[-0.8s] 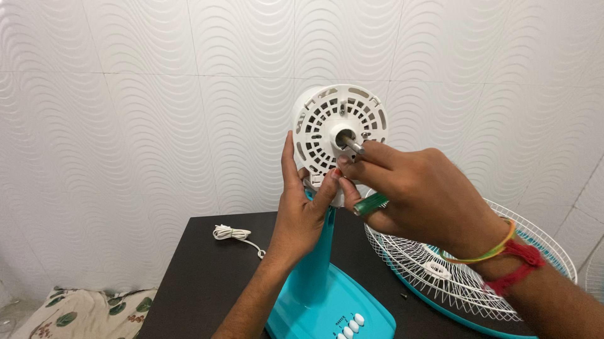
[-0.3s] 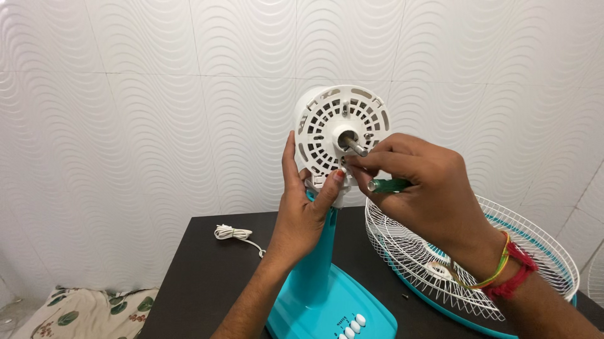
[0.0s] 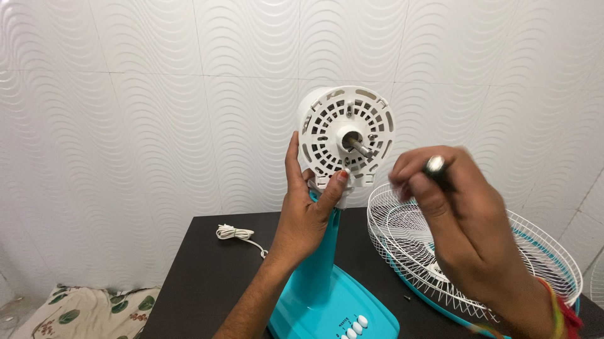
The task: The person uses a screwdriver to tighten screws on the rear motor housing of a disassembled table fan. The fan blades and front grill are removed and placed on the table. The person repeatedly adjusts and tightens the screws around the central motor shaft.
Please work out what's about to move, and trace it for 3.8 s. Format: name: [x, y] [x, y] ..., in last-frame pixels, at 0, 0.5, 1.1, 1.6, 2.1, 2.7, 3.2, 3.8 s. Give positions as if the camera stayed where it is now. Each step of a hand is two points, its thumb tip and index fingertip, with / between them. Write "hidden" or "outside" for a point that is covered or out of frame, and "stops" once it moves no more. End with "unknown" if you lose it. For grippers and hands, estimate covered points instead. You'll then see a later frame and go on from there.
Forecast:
green screwdriver: [438, 172] [382, 205] [378, 202] [374, 190] [367, 196] stops
right hand: [414, 190]/[405, 183] [402, 234]/[388, 208] [392, 214]/[393, 199] [382, 213]/[383, 193] [374, 228]/[382, 202] [386, 243]/[383, 215] [383, 244]/[381, 211] [400, 273]/[381, 220]

